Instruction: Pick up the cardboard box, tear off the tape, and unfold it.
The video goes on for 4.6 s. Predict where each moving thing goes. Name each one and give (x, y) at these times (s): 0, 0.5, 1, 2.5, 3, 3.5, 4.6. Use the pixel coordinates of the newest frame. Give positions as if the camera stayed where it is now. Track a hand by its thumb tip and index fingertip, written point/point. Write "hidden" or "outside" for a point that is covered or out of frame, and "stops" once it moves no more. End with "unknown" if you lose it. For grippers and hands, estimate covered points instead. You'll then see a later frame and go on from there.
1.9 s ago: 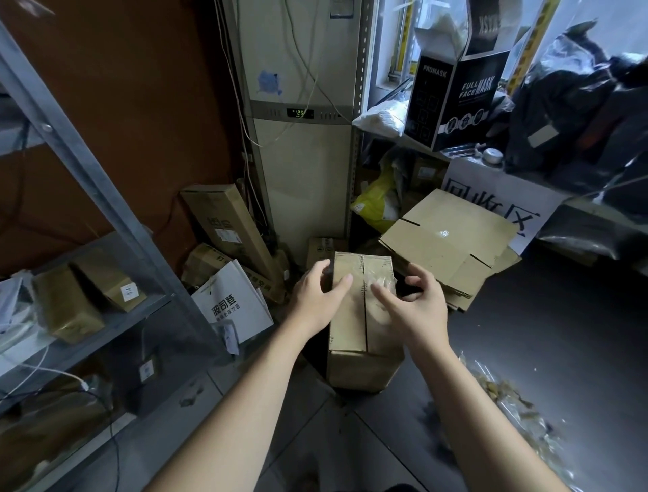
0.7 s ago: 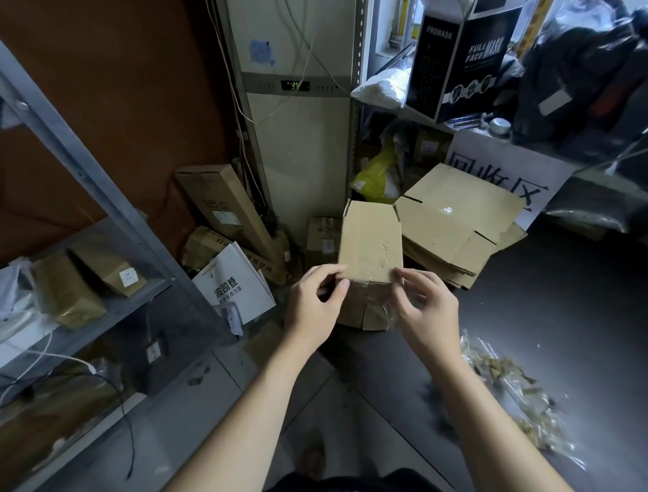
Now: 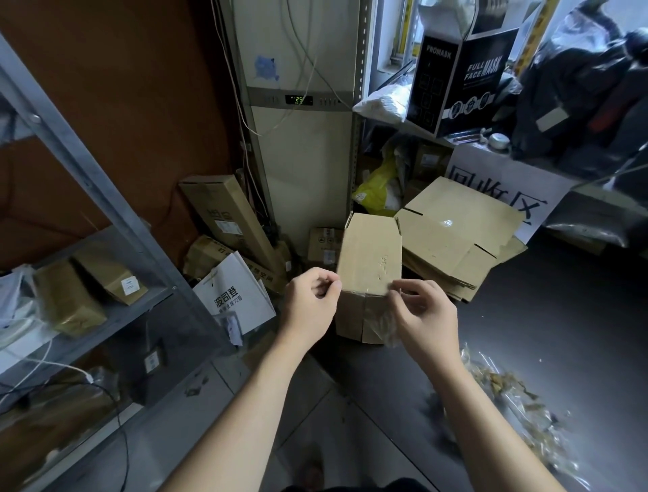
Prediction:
small brown cardboard box: (369, 276) (371, 277) (371, 277) (343, 280) (345, 299) stops
strip of clear packing tape: (380, 317) (377, 322) (375, 319) (380, 350) (367, 367) (361, 369) (353, 371)
left hand: (336, 282)/(338, 279) (337, 280)/(339, 276) (336, 278)/(341, 282) (373, 306)/(383, 307) (383, 337)/(378, 298) (380, 337)/(374, 300) (377, 336)/(371, 298)
right hand: (394, 291)/(391, 287) (392, 294)/(397, 280) (376, 300)/(388, 283) (376, 309)/(378, 306) (400, 342)/(401, 338) (398, 346)/(405, 341) (395, 330)/(390, 344)

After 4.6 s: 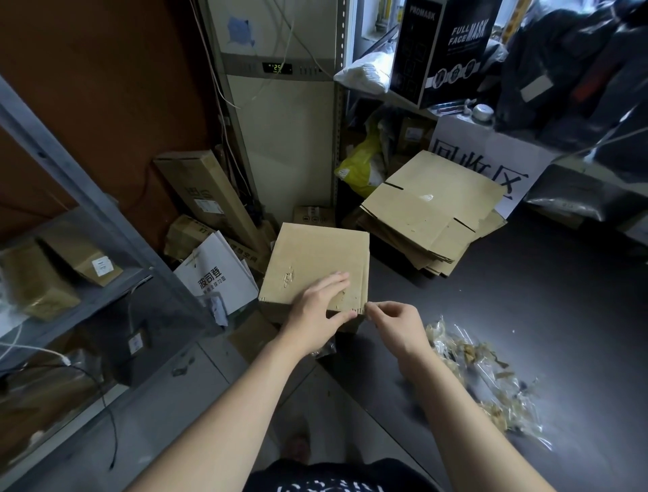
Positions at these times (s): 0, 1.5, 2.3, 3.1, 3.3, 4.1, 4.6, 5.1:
small brown cardboard box: (317, 273) (317, 285) (318, 296) (318, 297) (318, 297) (319, 298) (308, 291) (308, 290)
strip of clear packing tape: (327, 346) (325, 358) (334, 374) (334, 375) (334, 376) (333, 375) (332, 365) (335, 357)
left hand: (352, 310)/(346, 274) (354, 318)/(349, 283) (361, 329)/(351, 292) (360, 334)/(349, 296) (360, 334)/(349, 296) (359, 330)/(350, 295) (345, 324)/(338, 285) (346, 325)/(338, 283)
right hand: (370, 305)/(365, 318) (368, 317)/(356, 323) (382, 325)/(378, 330) (378, 323)/(375, 330) (377, 323)/(376, 331) (374, 312)/(370, 311) (368, 310)/(371, 326) (359, 325)/(392, 305)

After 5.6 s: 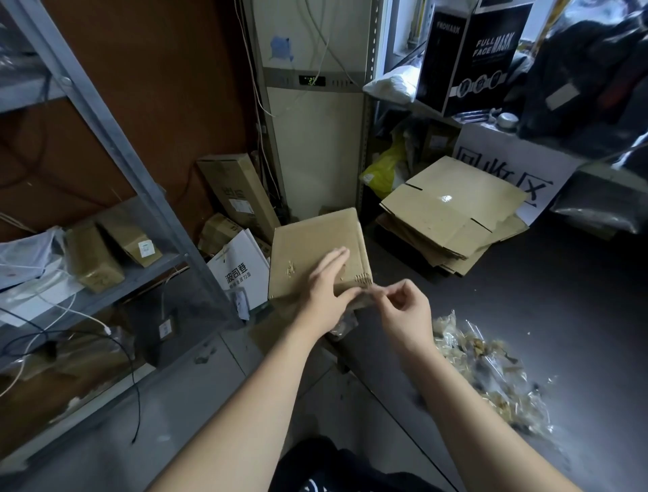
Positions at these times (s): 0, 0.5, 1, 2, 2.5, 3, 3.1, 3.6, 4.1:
small brown cardboard box: (319, 264) (338, 258) (343, 261) (359, 261) (357, 264) (369, 266) (369, 269) stops
strip of clear packing tape: (351, 314) (379, 272) (380, 278) (420, 275) (407, 274) (423, 278) (427, 280) (437, 282) (420, 270)
left hand: (355, 289)/(344, 250) (358, 261)/(342, 248) (361, 281)/(354, 252) (383, 285)/(361, 255) (380, 283)/(359, 254) (376, 291)/(371, 256) (377, 295)/(372, 258) stops
right hand: (376, 289)/(384, 300) (387, 253)/(393, 258) (393, 270)/(385, 275) (447, 257)/(446, 265) (402, 268)/(420, 260) (431, 275)/(437, 285) (436, 275)/(439, 283) (455, 267)/(459, 274) (421, 285)/(428, 265)

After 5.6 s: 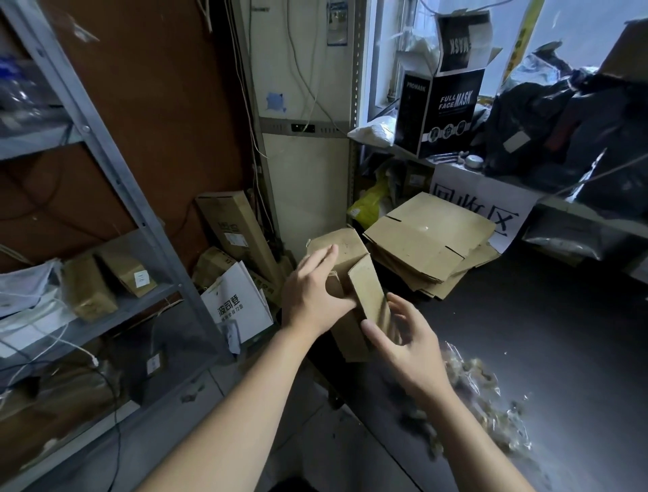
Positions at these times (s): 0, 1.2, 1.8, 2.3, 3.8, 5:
small brown cardboard box: (349, 289) (290, 222) (264, 205) (265, 204) (281, 261) (415, 174)
left hand: (357, 293)/(333, 246) (298, 220)/(271, 209) (305, 240)/(301, 241) (284, 228)/(274, 232) (273, 278)/(265, 253) (369, 214)/(364, 185)
right hand: (366, 323)/(385, 296) (359, 272)/(353, 256) (324, 241)/(327, 238) (309, 249)/(322, 241) (322, 308)/(358, 299) (426, 240)/(458, 232)

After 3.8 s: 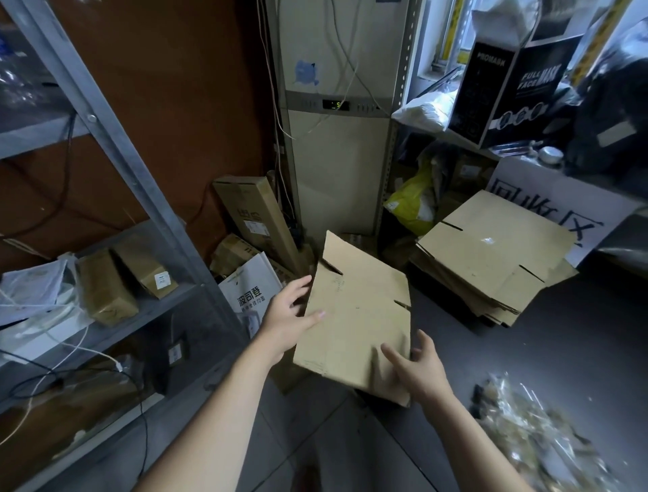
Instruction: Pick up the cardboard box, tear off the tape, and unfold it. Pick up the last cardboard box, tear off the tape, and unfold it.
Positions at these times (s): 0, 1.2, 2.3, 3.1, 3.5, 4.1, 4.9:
small brown cardboard box: (356, 320) (467, 241) (486, 236) (505, 229) stops
left hand: (325, 312)/(312, 277) (444, 236)/(435, 195) (591, 256)/(608, 227) outside outside outside outside
right hand: (381, 345)/(418, 329) (518, 274)/(556, 261) (628, 316)/outside outside outside outside outside

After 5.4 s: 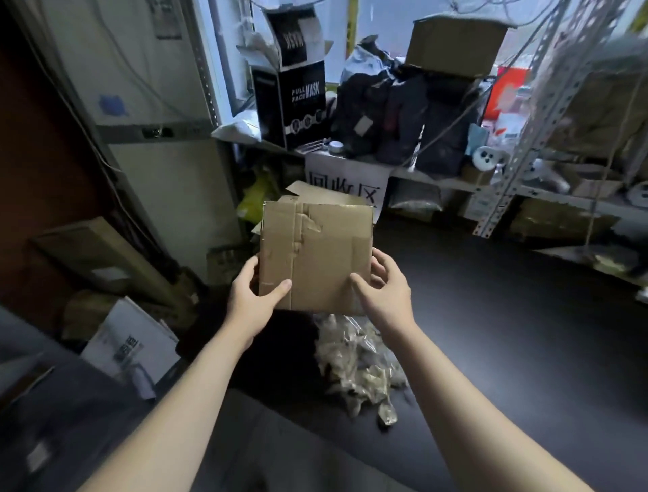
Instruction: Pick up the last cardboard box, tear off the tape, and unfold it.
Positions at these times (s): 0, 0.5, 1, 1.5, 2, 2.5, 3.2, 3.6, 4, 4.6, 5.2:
small brown cardboard box: (316, 257) (283, 241) (284, 252) (286, 246) (288, 261) (277, 286) (278, 284) (270, 283) (256, 282) (268, 281) (261, 278)
left hand: (289, 281)/(261, 255) (236, 254)/(226, 227) (239, 260)/(250, 241) (261, 253)/(260, 229) (246, 278)/(252, 242) (246, 297)/(242, 285) (253, 292)/(256, 281) (259, 301)/(260, 277) (252, 302)/(252, 273) (271, 306)/(266, 271) (266, 289)/(268, 263)
right hand: (353, 275)/(365, 249) (292, 262)/(320, 242) (275, 257)/(306, 259) (278, 242)/(311, 238) (283, 256)/(291, 253) (279, 294)/(289, 282) (282, 303)/(283, 297) (285, 299)/(284, 290) (277, 293)/(272, 288) (285, 300)/(281, 297) (287, 295)/(297, 280)

